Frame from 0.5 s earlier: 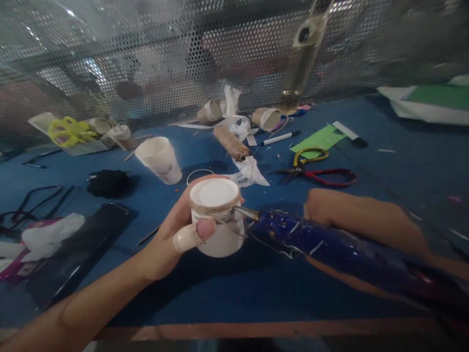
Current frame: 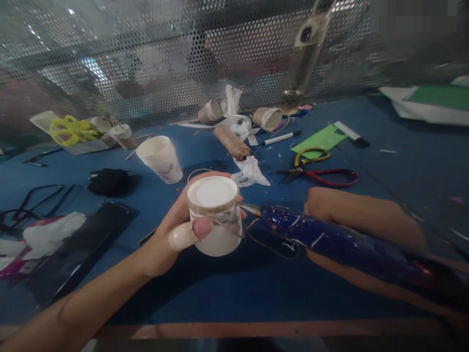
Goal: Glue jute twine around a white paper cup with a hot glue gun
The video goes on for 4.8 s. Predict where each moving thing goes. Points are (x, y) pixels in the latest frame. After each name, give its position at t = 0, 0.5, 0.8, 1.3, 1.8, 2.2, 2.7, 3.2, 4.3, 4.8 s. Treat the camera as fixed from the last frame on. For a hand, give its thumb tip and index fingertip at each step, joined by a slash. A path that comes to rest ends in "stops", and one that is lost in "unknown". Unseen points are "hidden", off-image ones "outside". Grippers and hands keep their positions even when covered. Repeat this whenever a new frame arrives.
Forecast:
white paper cup with twine band: (215, 216) (215, 214) (227, 212) (241, 215) (243, 217) (240, 217) (242, 223) (245, 226) (250, 233) (249, 231)
blue hot glue gun: (355, 251) (344, 225) (353, 202) (330, 218) (324, 208) (331, 195) (323, 187) (323, 188) (334, 193) (327, 201)
length of jute twine: (248, 232) (254, 225) (262, 216) (268, 220) (271, 213) (270, 210) (272, 207) (274, 210) (278, 214) (275, 216)
left hand: (209, 224)/(228, 174) (201, 207)/(226, 173) (225, 210)/(230, 183) (255, 218)/(245, 186) (260, 221)/(246, 187) (255, 218)/(243, 189) (248, 218)/(250, 196) (250, 220)/(254, 199) (251, 228)/(260, 205) (264, 240)/(259, 203)
right hand: (306, 232)/(330, 246) (295, 215)/(322, 227) (276, 220)/(301, 201) (266, 242)/(291, 222) (271, 218)/(289, 213) (269, 206)/(282, 205) (267, 205)/(293, 217) (269, 206)/(296, 223) (276, 207)/(290, 217) (269, 216)/(292, 215)

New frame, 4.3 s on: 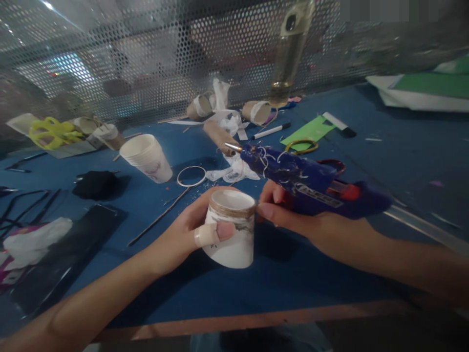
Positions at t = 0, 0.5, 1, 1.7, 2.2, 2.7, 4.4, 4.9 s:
white paper cup with twine band: (230, 229) (230, 227) (225, 224) (220, 216) (204, 214) (192, 213) (194, 207) (196, 209)
blue hot glue gun: (309, 184) (302, 192) (300, 192) (304, 196) (327, 205) (333, 220) hidden hidden
length of jute twine: (257, 208) (254, 210) (252, 208) (248, 214) (239, 205) (227, 219) (226, 221) (228, 222)
left hand: (229, 223)/(242, 200) (243, 235)/(242, 197) (233, 225)/(235, 195) (225, 213)/(231, 188) (196, 209)/(214, 174) (184, 209)/(201, 174) (198, 217)/(196, 171) (193, 215)/(202, 172)
right hand: (254, 201)/(269, 210) (247, 210)/(271, 208) (247, 211)/(266, 208) (248, 216)/(271, 217) (263, 227)/(278, 213) (273, 218)/(298, 228) unknown

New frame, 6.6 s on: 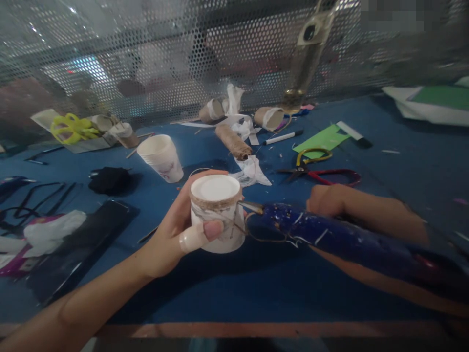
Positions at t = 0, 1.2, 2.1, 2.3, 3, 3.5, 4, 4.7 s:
white paper cup with twine band: (218, 214) (215, 216) (217, 216) (216, 216) (218, 216) (215, 213) (227, 217) (240, 216)
blue hot glue gun: (361, 246) (359, 248) (359, 247) (359, 250) (360, 254) (356, 242) (351, 230) (324, 233)
length of jute twine: (249, 230) (247, 235) (247, 235) (246, 235) (247, 236) (243, 232) (253, 225) (264, 221)
left hand: (210, 224)/(224, 176) (210, 230)/(225, 173) (212, 224)/(223, 178) (212, 225)/(225, 178) (214, 226)/(225, 178) (210, 219)/(224, 176) (231, 221)/(232, 183) (262, 225)/(248, 183)

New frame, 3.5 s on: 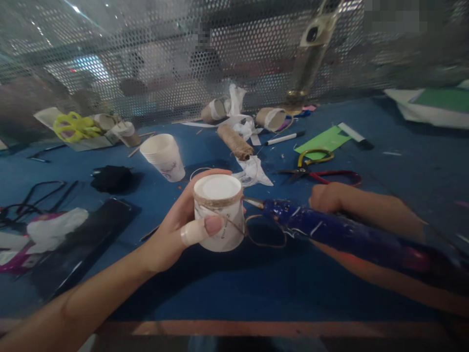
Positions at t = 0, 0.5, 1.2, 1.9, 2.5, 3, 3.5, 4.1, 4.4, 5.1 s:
white paper cup with twine band: (219, 212) (231, 216) (245, 215) (244, 211) (239, 212) (235, 213) (235, 218) (238, 223) (240, 224) (244, 226)
blue hot glue gun: (361, 242) (356, 230) (329, 232) (343, 226) (350, 213) (330, 192) (322, 190) (318, 188) (318, 188) (322, 190)
length of jute twine: (248, 231) (258, 224) (268, 220) (270, 216) (269, 214) (266, 209) (264, 208) (266, 208) (267, 208) (272, 208)
left hand: (215, 217)/(228, 175) (236, 220)/(236, 182) (267, 224)/(252, 182) (263, 217)/(247, 182) (255, 214)/(238, 175) (255, 215)/(234, 185) (252, 214)/(233, 190) (257, 216)/(236, 193) (258, 219)/(239, 195) (262, 221)/(244, 194)

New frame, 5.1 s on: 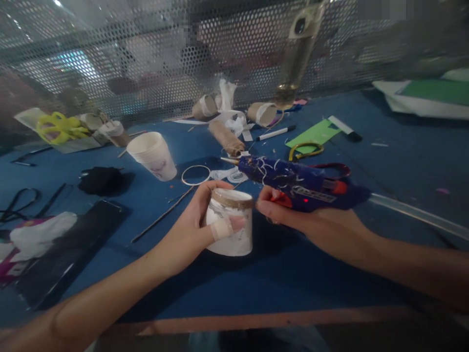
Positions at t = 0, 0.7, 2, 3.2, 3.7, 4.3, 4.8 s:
white paper cup with twine band: (229, 222) (232, 223) (235, 228) (236, 231) (235, 229) stops
blue hot glue gun: (302, 183) (302, 187) (304, 197) stops
left hand: (246, 216)/(230, 191) (242, 218)/(235, 190) (248, 231)/(243, 199) (253, 235)/(246, 200) (252, 231)/(242, 202) (254, 232)/(242, 201) (250, 232)/(242, 202)
right hand: (245, 205)/(268, 213) (253, 202)/(272, 204) (258, 209)/(272, 206) (259, 208)/(276, 208) stops

